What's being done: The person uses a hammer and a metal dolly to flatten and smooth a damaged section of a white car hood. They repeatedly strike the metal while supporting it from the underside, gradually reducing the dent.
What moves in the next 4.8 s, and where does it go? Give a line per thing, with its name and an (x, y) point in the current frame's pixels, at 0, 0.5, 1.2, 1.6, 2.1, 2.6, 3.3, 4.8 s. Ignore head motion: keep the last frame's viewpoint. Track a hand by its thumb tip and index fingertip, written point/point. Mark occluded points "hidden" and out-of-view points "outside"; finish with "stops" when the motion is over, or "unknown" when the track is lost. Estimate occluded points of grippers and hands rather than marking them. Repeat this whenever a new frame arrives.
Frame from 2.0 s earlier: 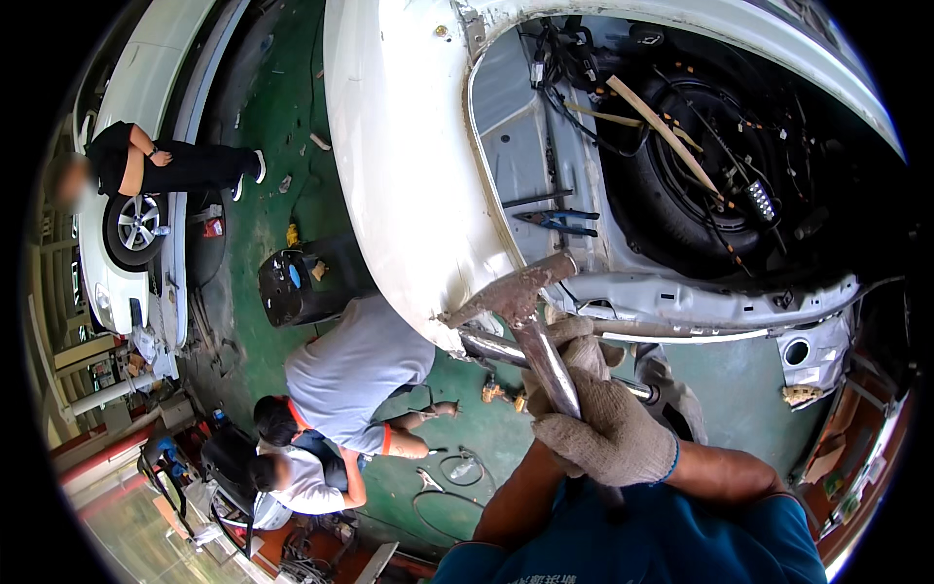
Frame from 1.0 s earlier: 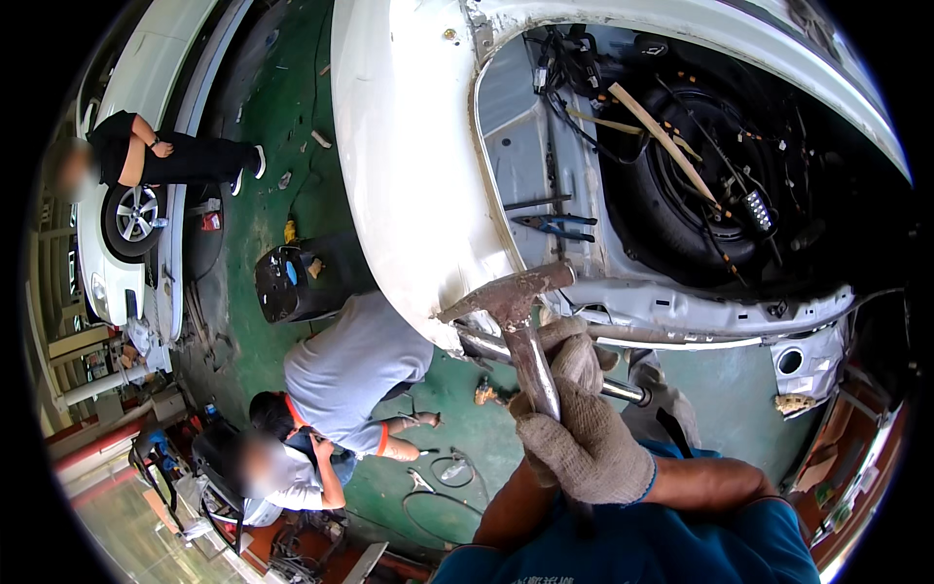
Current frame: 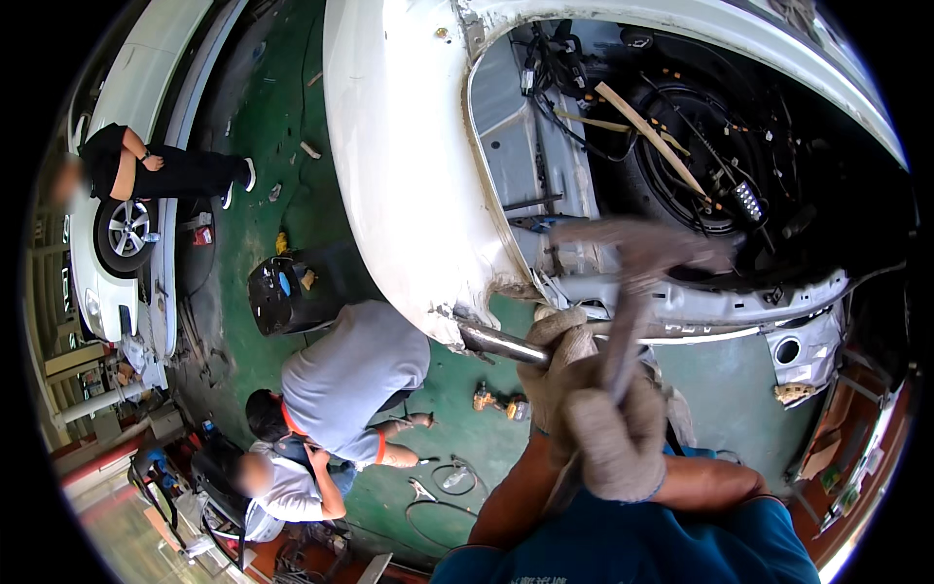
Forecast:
steel body hammer: (622, 347) (524, 382) (564, 368) (522, 391) (534, 388) (541, 383) (546, 398) (663, 355)
left hand: (564, 340)/(566, 322) (559, 341)/(566, 317) (569, 333)/(566, 314) (560, 342)/(557, 312) (545, 344)/(554, 309) (507, 369)/(542, 316) (566, 346)/(573, 322) (585, 332)/(582, 306)
right hand: (558, 409)/(545, 402) (525, 426)/(518, 420) (528, 420)/(511, 417) (516, 431)/(506, 426) (519, 432)/(509, 423) (520, 429)/(532, 389) (518, 433)/(532, 396) (657, 401)/(632, 382)

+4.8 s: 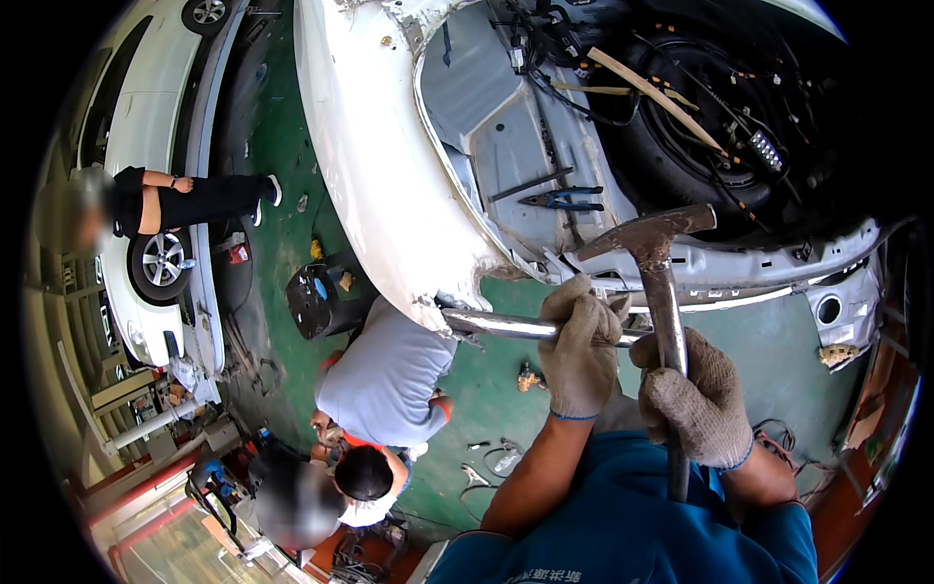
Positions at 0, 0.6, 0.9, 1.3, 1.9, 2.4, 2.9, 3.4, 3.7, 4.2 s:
steel body hammer: (667, 324) (572, 341) (556, 329) (570, 329) (545, 352) (577, 325) (610, 317) (572, 316) (589, 305) (570, 293)
long steel dolly bar: (555, 330) (560, 321) (560, 323) (565, 324) (563, 328) (571, 324) (569, 312) (570, 316) (569, 318) (561, 326)
left hand: (591, 305)/(587, 277) (577, 297)/(573, 279) (579, 306)/(581, 288) (575, 313)/(581, 295) (557, 320)/(569, 300) (584, 292)/(580, 278) (588, 291)/(588, 274) (589, 289)/(589, 275) (576, 293)/(573, 273) (573, 292)/(578, 282)
right hand: (657, 376)/(640, 354) (562, 399)/(571, 361) (553, 383)/(558, 370) (542, 395)/(545, 364) (536, 404)/(538, 399) (584, 354)/(591, 323) (565, 353)/(571, 303) (560, 364)/(561, 305) (570, 346)/(576, 296) (565, 342)/(577, 291)

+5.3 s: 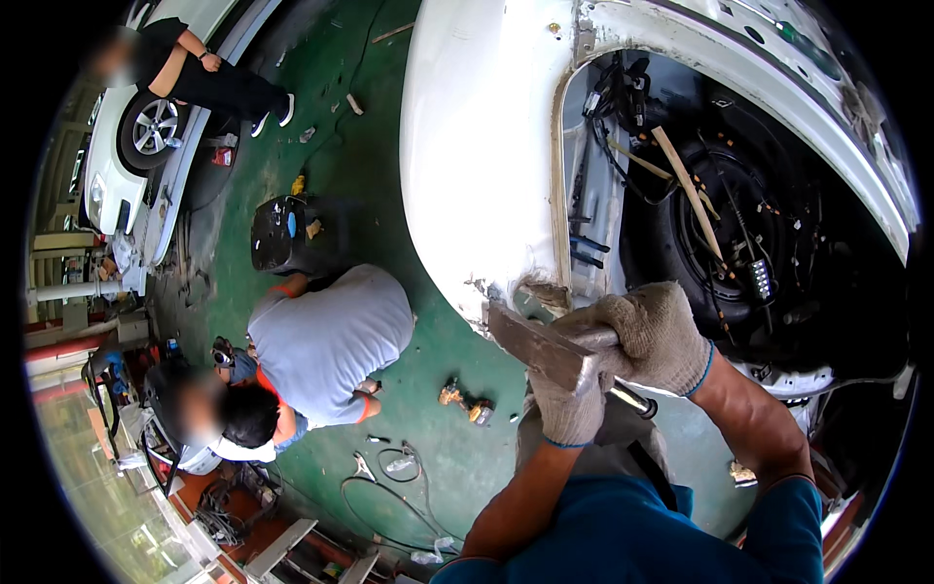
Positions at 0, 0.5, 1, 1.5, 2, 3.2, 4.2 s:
steel body hammer: (576, 345) (607, 374) (599, 312) (595, 337) (555, 363) (594, 396) (597, 404)
long steel dolly bar: (576, 368) (570, 367) (572, 364) (563, 362) (563, 363) (557, 367) (552, 366)
left hand: (613, 356)/(601, 339) (601, 356)/(580, 335) (585, 336)/(583, 329) (567, 340)/(575, 328) (558, 353)/(567, 328) (564, 343)/(589, 342) (576, 357)/(588, 345)
right hand: (575, 364)/(585, 324) (579, 372)/(595, 327) (589, 346)/(608, 319) (597, 387)/(596, 344) (545, 414)/(566, 357) (520, 432)/(555, 397) (507, 436)/(550, 385)

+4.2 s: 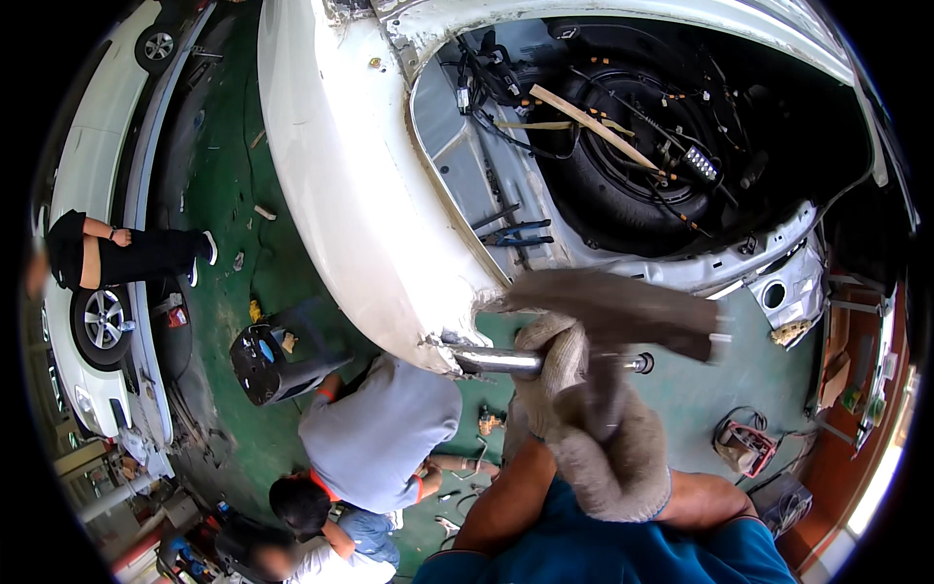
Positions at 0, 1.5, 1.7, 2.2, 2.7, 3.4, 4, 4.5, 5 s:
steel body hammer: (606, 377) (680, 253) (622, 217) (548, 203) (654, 268) (627, 428) (557, 398) (581, 375) (555, 385)
long steel dolly bar: (549, 362) (624, 221) (575, 209) (492, 211) (503, 189) stops
left hand: (570, 338)/(576, 321) (460, 354)/(356, 333) (452, 361)/(355, 328) (448, 362)/(352, 319) (407, 329)/(349, 294) (420, 317)/(413, 273) (433, 229)/(438, 195) (420, 231)/(434, 196) (422, 231)/(437, 195)
right hand: (538, 447)/(553, 382) (671, 264)/(667, 245) (620, 227)/(613, 211) (542, 198)/(534, 193) (640, 293)/(641, 290) (610, 447)/(604, 428) (545, 416)/(531, 399) (545, 409)/(539, 395) (546, 412)/(533, 402)

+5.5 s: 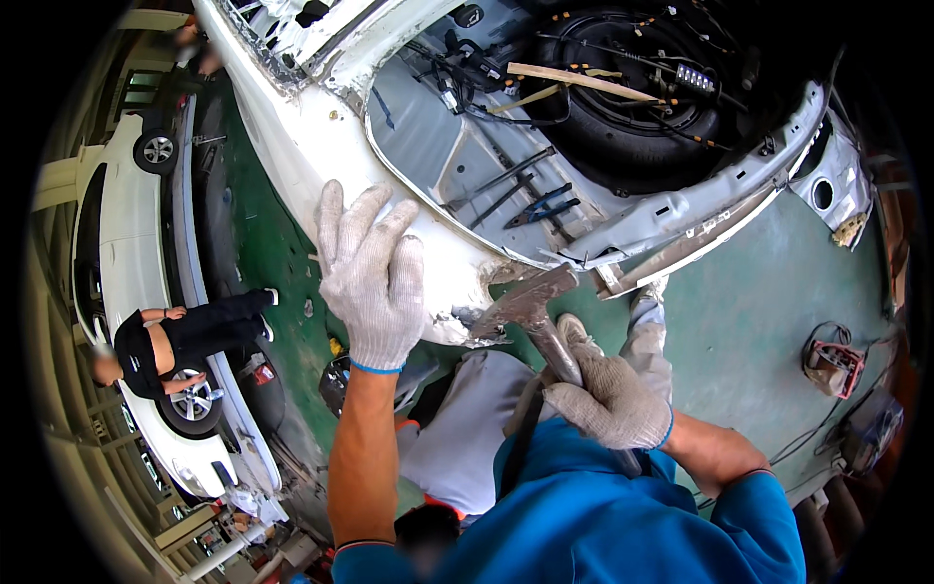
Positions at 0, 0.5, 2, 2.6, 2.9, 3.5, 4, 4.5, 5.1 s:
steel body hammer: (559, 358) (580, 320) (545, 340) (531, 343) (531, 339) (582, 329) (574, 333) (596, 315) (545, 365)
left hand: (403, 243)/(408, 211) (400, 245)/(406, 211) (399, 246)/(402, 212) (396, 248)/(402, 211) (396, 248)/(402, 211) (387, 226)/(353, 189) (408, 286)/(378, 249) (393, 278)/(369, 242) (400, 277)/(372, 241)
right hand: (561, 379)/(564, 372) (556, 360)/(558, 347) (540, 372)/(539, 366) (530, 376)/(533, 361) (532, 374)/(535, 361) (563, 367)/(568, 356) (564, 366)/(569, 285) (560, 353)/(577, 257) (537, 382)/(513, 322)

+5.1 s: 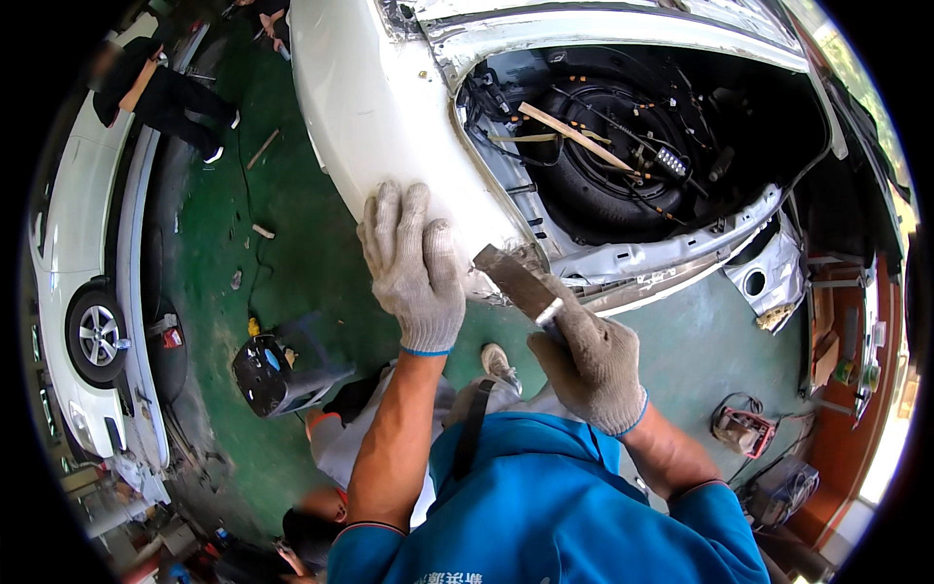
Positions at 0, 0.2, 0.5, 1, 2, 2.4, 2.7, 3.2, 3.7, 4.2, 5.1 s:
steel body hammer: (555, 327) (559, 328) (551, 326) (593, 299) (562, 332) (623, 325) (629, 320) (620, 333) (615, 340) (601, 324) (568, 326)
left hand: (441, 226)/(421, 189) (434, 226)/(417, 190) (432, 227)/(416, 191) (424, 232)/(408, 192) (428, 236)/(405, 197) (468, 274)/(408, 223) (389, 290)/(347, 274) (496, 333)/(445, 258) (496, 326)/(465, 252) (505, 321)/(463, 245) (493, 319)/(457, 226)
right hand: (538, 347)/(541, 283) (553, 345)/(560, 274) (543, 341)/(548, 273) (573, 312)/(589, 260) (557, 357)/(562, 289) (616, 343)/(610, 297) (626, 340)/(613, 301) (626, 353)/(608, 322) (630, 366)/(610, 323) (615, 342)/(602, 342) (589, 356)/(565, 331)

